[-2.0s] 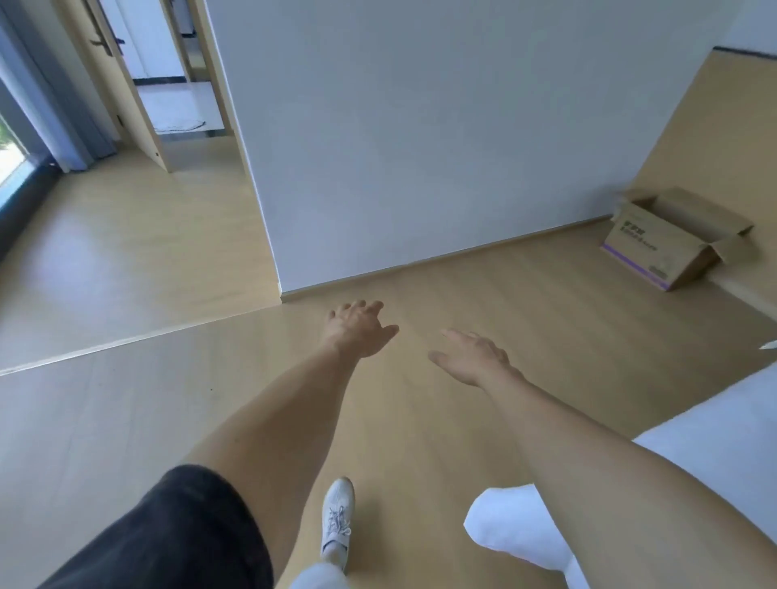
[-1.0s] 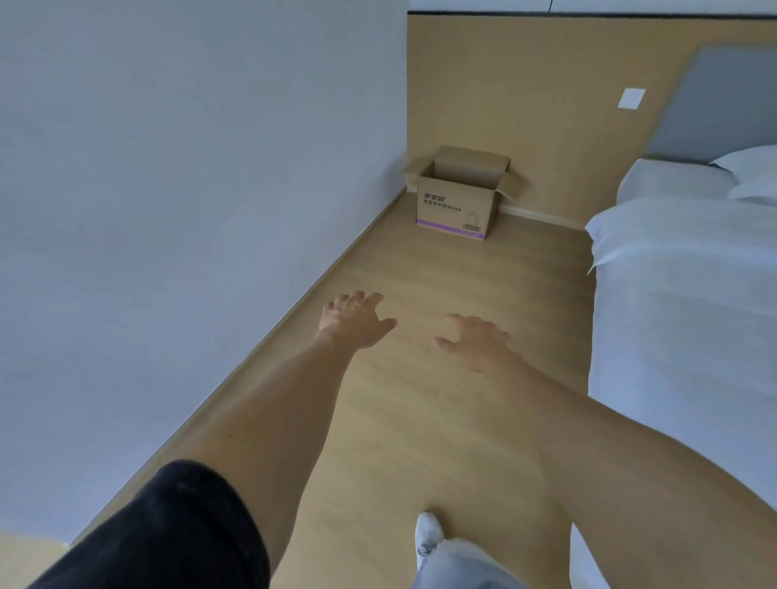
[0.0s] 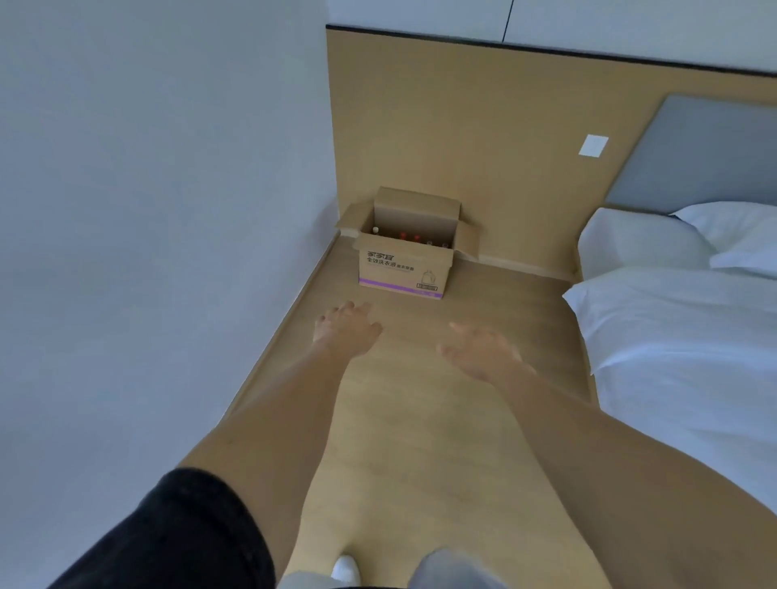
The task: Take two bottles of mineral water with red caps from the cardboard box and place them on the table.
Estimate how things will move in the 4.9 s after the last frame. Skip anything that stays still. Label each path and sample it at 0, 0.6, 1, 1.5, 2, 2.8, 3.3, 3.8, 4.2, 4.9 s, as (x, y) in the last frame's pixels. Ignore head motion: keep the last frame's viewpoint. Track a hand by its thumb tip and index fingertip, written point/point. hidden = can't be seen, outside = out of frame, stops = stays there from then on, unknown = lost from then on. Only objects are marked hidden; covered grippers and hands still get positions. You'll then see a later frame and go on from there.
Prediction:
red-capped water bottle: (404, 237) (404, 237) (404, 237) (404, 237) (404, 237) (404, 237) (404, 237) (401, 245) (401, 247) (401, 220)
red-capped water bottle: (416, 238) (416, 238) (416, 238) (416, 238) (416, 238) (416, 238) (416, 238) (414, 248) (413, 249) (413, 221)
left hand: (377, 321)/(367, 310) (397, 213)/(392, 210) (410, 181)/(405, 182) (423, 161)/(419, 161) (414, 159)/(411, 161) (406, 190)/(402, 189) (402, 232)/(399, 225) (403, 247)/(397, 244) (402, 248)/(397, 245) (405, 215)/(405, 217)
right hand: (439, 342)/(452, 320) (433, 232)/(444, 226) (441, 195)/(448, 194) (448, 171)/(456, 172) (434, 164)/(444, 167) (429, 195)/(434, 199) (413, 230)/(419, 229) (411, 248)/(418, 250) (411, 249)/(416, 249) (413, 216)/(413, 220)

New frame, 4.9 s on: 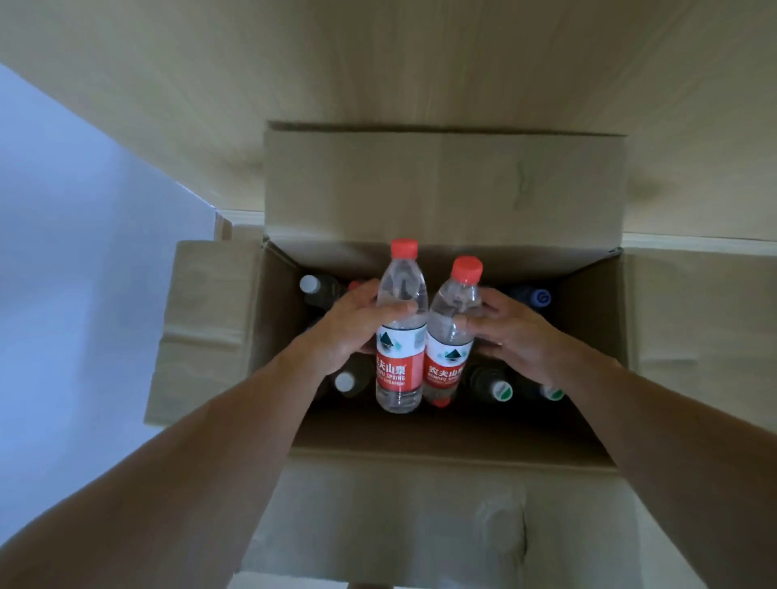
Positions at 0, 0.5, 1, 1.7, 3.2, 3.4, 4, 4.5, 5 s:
red-capped water bottle: (401, 330) (421, 336) hidden hidden hidden hidden hidden hidden hidden
red-capped water bottle: (452, 332) (505, 344) hidden hidden hidden hidden hidden hidden hidden
left hand: (415, 310)/(413, 294) (454, 263)/(431, 280) unknown
right hand: (451, 325)/(448, 300) (524, 266)/(478, 296) unknown

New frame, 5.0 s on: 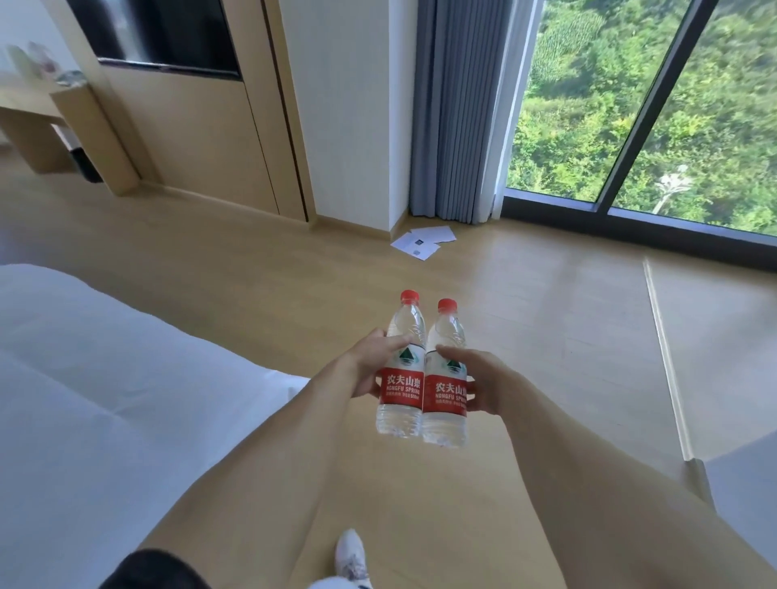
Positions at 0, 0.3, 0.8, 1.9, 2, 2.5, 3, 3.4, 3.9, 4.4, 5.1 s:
red-capped water bottle: (403, 367) (400, 302) (377, 233) (298, 182) (283, 181) (208, 162) (169, 160) (139, 143) (118, 139) (69, 131) (25, 121)
red-capped water bottle: (446, 375) (434, 306) (403, 231) (317, 174) (301, 173) (227, 158) (186, 155) (154, 136) (132, 130) (84, 122) (41, 116)
left hand: (416, 337)/(406, 342) (410, 278)/(400, 286) (385, 211)/(377, 222) (297, 163)/(289, 176) (280, 163)/(273, 175) (203, 144)/(199, 157) (162, 144)/(159, 155) (131, 130)/(128, 140) (111, 127)/(110, 136) (64, 117)/(65, 128) (16, 106)/(18, 118)
right hand: (430, 354)/(438, 365) (421, 289)/(428, 300) (394, 217)/(400, 227) (306, 165)/(312, 173) (290, 164)/(295, 172) (215, 147)/(220, 159) (174, 146)/(179, 157) (141, 128)/(148, 140) (119, 122)/(126, 132) (72, 114)/(80, 124) (29, 108)/(37, 117)

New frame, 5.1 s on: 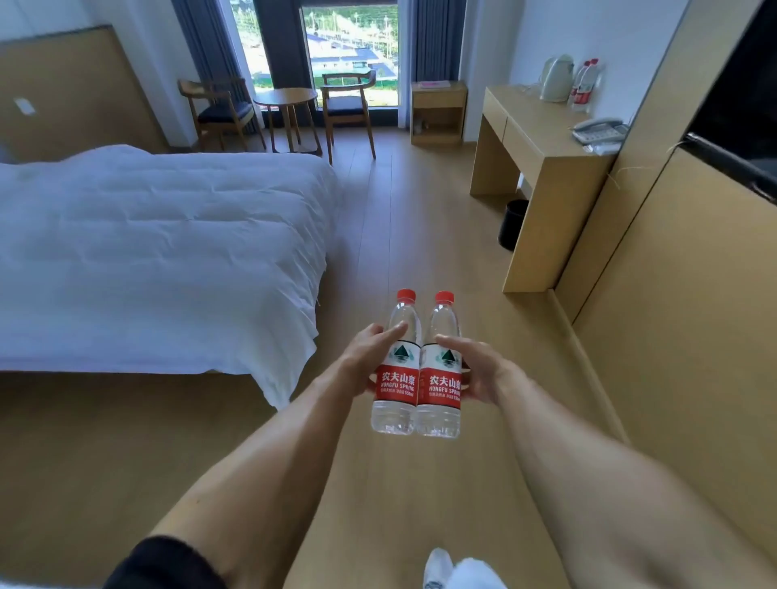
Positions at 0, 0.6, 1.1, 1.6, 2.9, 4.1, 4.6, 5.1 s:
red-capped water bottle: (397, 366) (407, 267) (409, 195) (418, 163) (480, 96) (569, 84) stops
red-capped water bottle: (439, 368) (438, 269) (431, 196) (438, 165) (493, 99) (578, 88) stops
left hand: (410, 325)/(398, 337) (418, 235)/(407, 250) (419, 170)/(412, 185) (426, 142)/(419, 155) (488, 82)/(485, 91) (568, 82)/(578, 77) (573, 88)/(584, 83) (576, 80)/(588, 73)
right hand: (429, 344)/(432, 358) (430, 246)/(433, 263) (428, 179)/(429, 194) (433, 149)/(434, 164) (493, 87)/(495, 98) (572, 86)/(587, 86) (574, 92)/(589, 92) (575, 86)/(588, 86)

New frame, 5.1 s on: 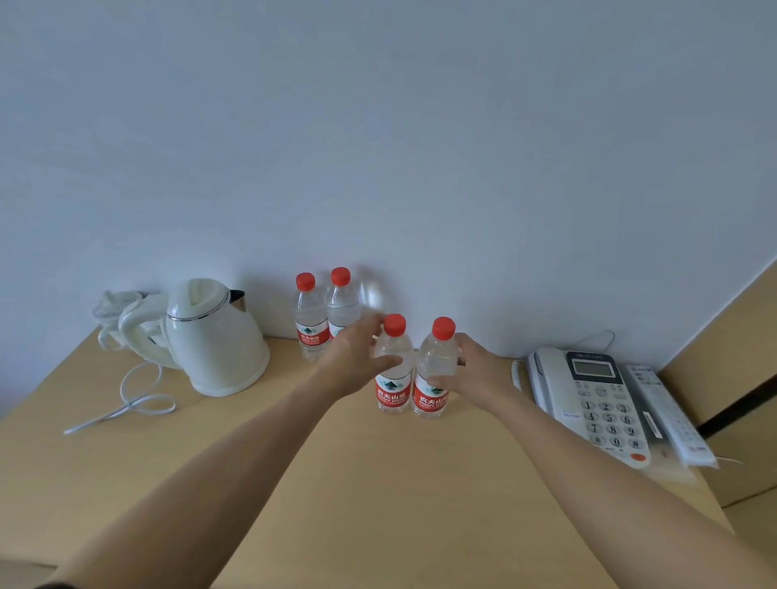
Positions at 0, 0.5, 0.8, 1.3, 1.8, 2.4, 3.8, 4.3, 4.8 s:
red-capped water bottle: (393, 367) (390, 363) (385, 332) (380, 324) stops
red-capped water bottle: (435, 369) (434, 373) (434, 372) (434, 372) (428, 348) (414, 328) stops
left hand: (398, 358)/(389, 321) (396, 321)/(393, 299) (390, 294)/(387, 275) (377, 298)/(378, 273) (380, 281)/(377, 272) (380, 282)/(378, 271) (376, 274)/(376, 272) (379, 274)/(375, 272) (371, 303)/(374, 269)
right hand: (424, 375)/(437, 348) (436, 355)/(443, 329) (437, 355)/(444, 329) (438, 356)/(441, 328) (428, 329)/(434, 306) (415, 307)/(418, 284) (416, 303)/(419, 277) (418, 303)/(418, 276) (437, 316)/(418, 274)

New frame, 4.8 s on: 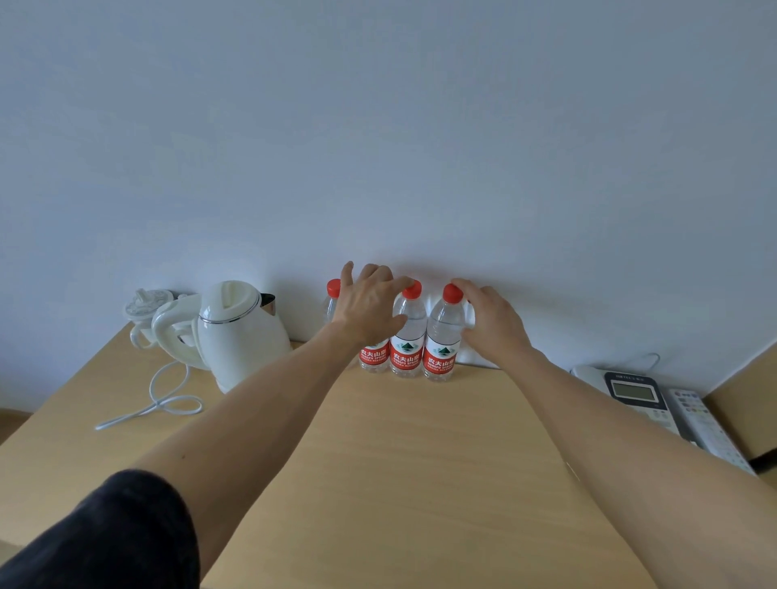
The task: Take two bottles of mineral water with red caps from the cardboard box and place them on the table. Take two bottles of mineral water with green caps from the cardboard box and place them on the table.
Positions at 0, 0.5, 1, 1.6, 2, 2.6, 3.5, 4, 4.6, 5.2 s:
left hand: (405, 313)/(409, 278) (402, 328)/(408, 280) (436, 332)/(435, 285) outside unknown
right hand: (473, 329)/(454, 284) (481, 340)/(463, 291) (487, 372)/(491, 319) outside unknown

